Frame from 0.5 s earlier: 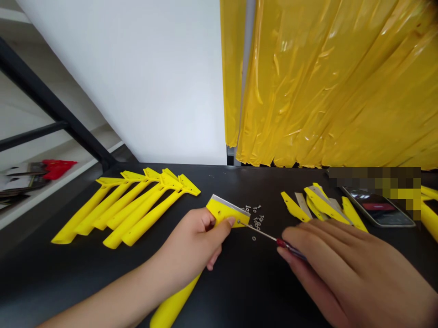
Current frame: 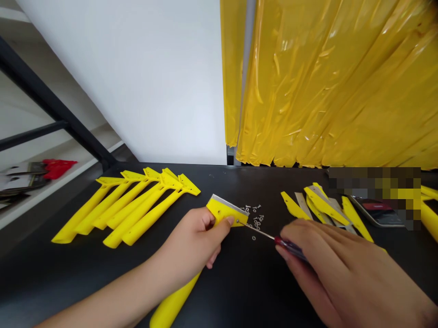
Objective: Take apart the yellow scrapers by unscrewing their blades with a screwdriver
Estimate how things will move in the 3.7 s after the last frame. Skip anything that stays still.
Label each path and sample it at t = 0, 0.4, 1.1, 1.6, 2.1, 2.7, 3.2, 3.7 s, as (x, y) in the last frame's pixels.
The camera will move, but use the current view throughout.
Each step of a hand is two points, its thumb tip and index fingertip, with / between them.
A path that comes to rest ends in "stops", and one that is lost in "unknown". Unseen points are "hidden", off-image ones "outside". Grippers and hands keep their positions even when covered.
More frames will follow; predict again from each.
yellow scraper with metal blade: (222, 212) (221, 210) (222, 212) (222, 213) (220, 210) (220, 210) (219, 211) (214, 200)
red-handled screwdriver: (282, 242) (279, 243) (280, 241) (279, 242) (279, 237) (279, 236) (274, 237) (275, 239)
left hand: (238, 217)/(221, 246) (235, 217)/(221, 243) (236, 218)/(220, 245) (235, 217)/(220, 244) (234, 216)/(219, 242) (234, 216)/(218, 244) (233, 213)/(214, 247) (224, 200)/(216, 224)
right hand: (286, 249)/(286, 251) (287, 251)/(284, 250) (284, 246)/(286, 247) (284, 245)/(288, 252) (283, 242)/(286, 247) (280, 244)/(280, 243) (278, 244)/(284, 258) (282, 241)/(281, 246)

